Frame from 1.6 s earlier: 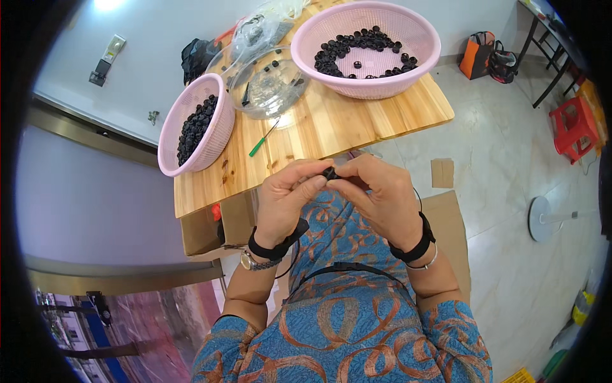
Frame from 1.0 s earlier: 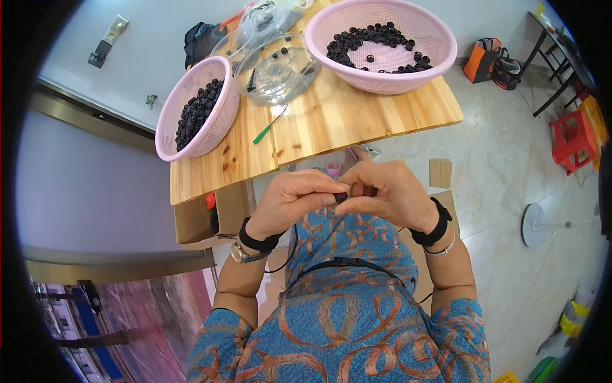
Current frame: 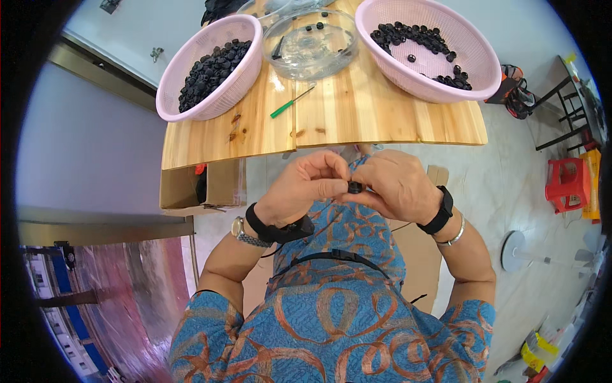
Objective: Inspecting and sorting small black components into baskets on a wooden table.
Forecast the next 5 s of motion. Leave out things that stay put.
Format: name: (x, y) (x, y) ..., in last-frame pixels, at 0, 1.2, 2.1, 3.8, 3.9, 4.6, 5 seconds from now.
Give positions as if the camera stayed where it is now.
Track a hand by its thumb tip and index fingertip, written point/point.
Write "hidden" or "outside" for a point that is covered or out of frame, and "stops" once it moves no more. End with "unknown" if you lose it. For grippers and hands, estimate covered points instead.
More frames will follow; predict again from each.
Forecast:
small black cap with metal insert: hidden hidden (273, 1) (259, 104) (262, 105) (292, 118) (291, 118)
green-handled screwdriver: (292, 102) (292, 102) (292, 102) (305, 92) (308, 91) (292, 102) (292, 102)
left hand: (343, 187)/(344, 178) (264, 8)/(267, 5) (269, 5)/(274, 2) (246, 112)/(257, 98) (248, 112)/(260, 98) (282, 125)/(291, 108) (277, 125)/(290, 107)
right hand: (349, 203)/(358, 179) (354, 167)/(361, 153) (357, 164)/(362, 151) (280, 85)/(276, 83) (280, 92)/(275, 90) (309, 118)/(299, 109) (314, 113)/(310, 105)

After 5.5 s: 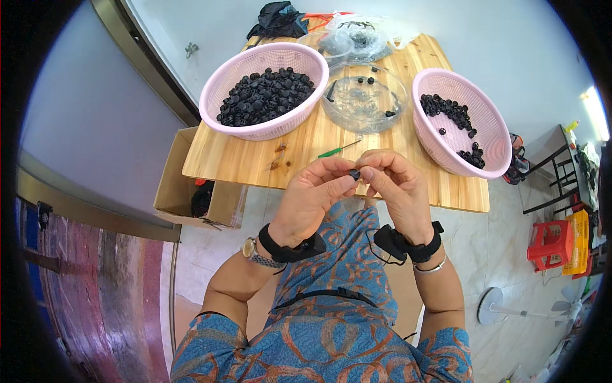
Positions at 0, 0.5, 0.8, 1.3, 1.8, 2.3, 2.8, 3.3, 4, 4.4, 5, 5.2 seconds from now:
small black cap with metal insert: (355, 174) (365, 171) (398, 176) (489, 211) (491, 205) (495, 198) (488, 198) (475, 197) (432, 190) (422, 188) (426, 187) (428, 186)
black cylindrical housing: (443, 130) (443, 130) (443, 130) (443, 130) (458, 146) (480, 171) (425, 220) (424, 195) (415, 174) (413, 178) (408, 177) (406, 176)
left hand: (344, 179)/(351, 164) (356, 176)/(358, 155) (390, 175)/(395, 158) (463, 127)/(466, 121) (429, 125)/(432, 124) (467, 178)/(475, 168) (417, 228)/(424, 216) (414, 204)/(417, 183) (402, 179)/(408, 162) (395, 177)/(404, 166) stops
right hand: (369, 172)/(365, 164) (376, 182)/(375, 165) (403, 186)/(404, 170) (487, 220)/(492, 203) (492, 212)/(492, 200) (498, 204)/(497, 190) (493, 206)/(492, 189) (478, 203)/(477, 187) (430, 202)/(435, 183) (420, 199)/(424, 183) (423, 195)/(429, 181) (424, 195)/(432, 182)

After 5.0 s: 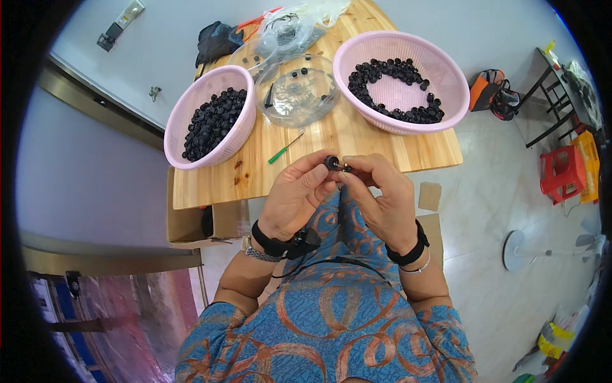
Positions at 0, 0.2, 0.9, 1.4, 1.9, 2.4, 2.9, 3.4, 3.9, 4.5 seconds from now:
small black cap with metal insert: (347, 169) (349, 167) (349, 173) (345, 175) (344, 198) (341, 205) (343, 214) (347, 203) (333, 190) (323, 177)
black cylindrical housing: (332, 163) (330, 162) (339, 170) (340, 175) (340, 199) (338, 206) (342, 215) (346, 203) (332, 190) (321, 178)
left hand: (318, 168)/(331, 153) (317, 165)/(329, 151) (328, 175)/(335, 158) (333, 181)/(339, 166) (330, 200)/(340, 190) (330, 208)/(341, 198) (332, 210)/(346, 205) (332, 200)/(348, 201) (320, 186)/(340, 190) (309, 171)/(330, 175)
right hand: (347, 177)/(349, 162) (347, 177)/(351, 162) (349, 181)/(354, 168) (350, 187)/(357, 177) (347, 209)/(356, 188) (345, 220)/(339, 194) (345, 227)/(346, 206) (347, 216)/(352, 196) (332, 201)/(339, 181) (326, 190)/(322, 166)

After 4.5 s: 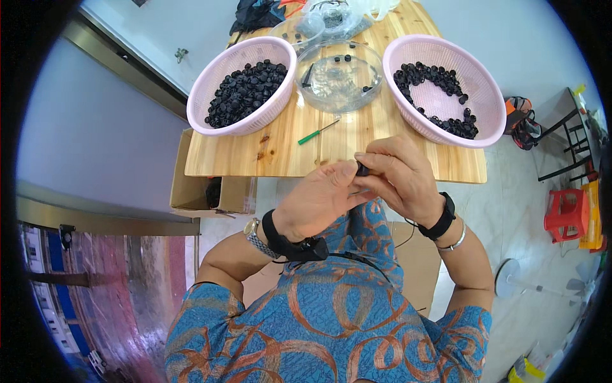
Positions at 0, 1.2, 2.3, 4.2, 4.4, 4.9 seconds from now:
small black cap with metal insert: (363, 169) (366, 167) (340, 159) (296, 156) (300, 158) (292, 156)
black cylindrical housing: (361, 169) (362, 167) (339, 161) (296, 158) (300, 160) (292, 158)
green-handled screwdriver: (318, 132) (318, 132) (318, 132) (314, 164) (316, 166) (318, 169)
left hand: (351, 161)/(370, 169) (348, 163)/(374, 162) (330, 168)/(343, 154) (285, 160)/(300, 153) (292, 164)/(301, 154) (289, 164)/(294, 149)
right hand: (364, 183)/(366, 158) (360, 184)/(363, 156) (361, 153)/(355, 165) (320, 165)/(315, 157) (321, 168)/(314, 160) (316, 169)/(310, 165)

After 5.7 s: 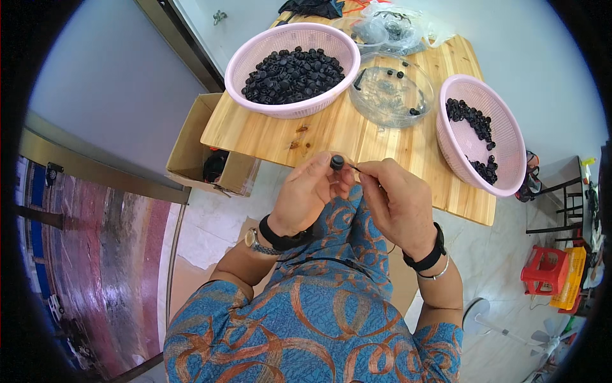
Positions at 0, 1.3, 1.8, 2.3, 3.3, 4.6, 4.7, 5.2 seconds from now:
small black cap with metal insert: (338, 161) (349, 145) (346, 151) (346, 157) (352, 146) (361, 162) (361, 166) (362, 201)
black cylindrical housing: (336, 164) (348, 147) (342, 152) (345, 160) (351, 148) (358, 163) (358, 167) (360, 201)
green-handled screwdriver: (369, 175) hidden (396, 157) (376, 182) hidden (414, 138) stops
left hand: (320, 153)/(346, 162) (340, 151)/(352, 141) (342, 159)/(340, 141) (337, 161)/(346, 149) (348, 152)/(354, 143) (348, 159)/(358, 157) (347, 161)/(358, 161) (358, 183)/(369, 205)
right hand: (368, 181)/(365, 170) (363, 164)/(358, 144) (392, 154)/(388, 144) (368, 179)/(363, 167) (363, 170)/(360, 150) (379, 163)/(389, 154) (372, 170)/(385, 159) (350, 215)/(376, 202)

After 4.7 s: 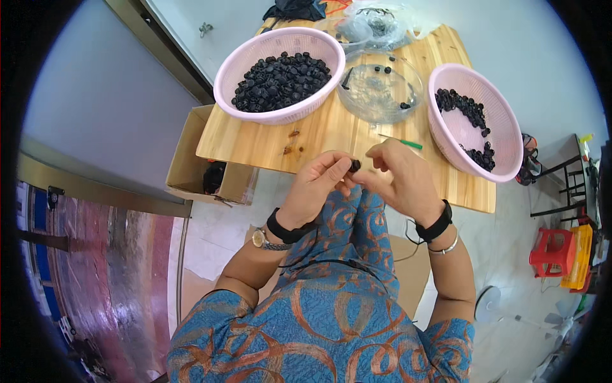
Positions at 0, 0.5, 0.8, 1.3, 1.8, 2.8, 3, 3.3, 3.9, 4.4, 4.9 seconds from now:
small black cap with metal insert: (356, 165) (359, 200) (365, 206) (376, 217) (384, 204) (400, 180) (393, 184) (391, 185) (404, 183) (412, 182) (422, 196)
black cylindrical housing: (353, 167) (357, 200) hidden hidden hidden (363, 180) (355, 190) (355, 193) hidden hidden hidden
left hand: (342, 161)/(353, 160) (354, 182)/(367, 204) (359, 205)/(370, 226) (368, 198)/(366, 233) (368, 196)/(365, 234) (362, 177)/(376, 179) (384, 191)/(383, 173) (384, 188)/(385, 181) (286, 141)/(286, 139) (335, 151)/(339, 145) (386, 83)/(395, 82)
right hand: (367, 168)/(379, 156) (348, 214)/(373, 200) (350, 234)/(380, 225) (363, 226)/(387, 219) (370, 215)/(388, 212) (413, 169)/(397, 185) (407, 174)/(390, 189) (401, 179)/(389, 185) (396, 181)/(396, 178) (414, 185)/(415, 176) (426, 198)/(423, 191)

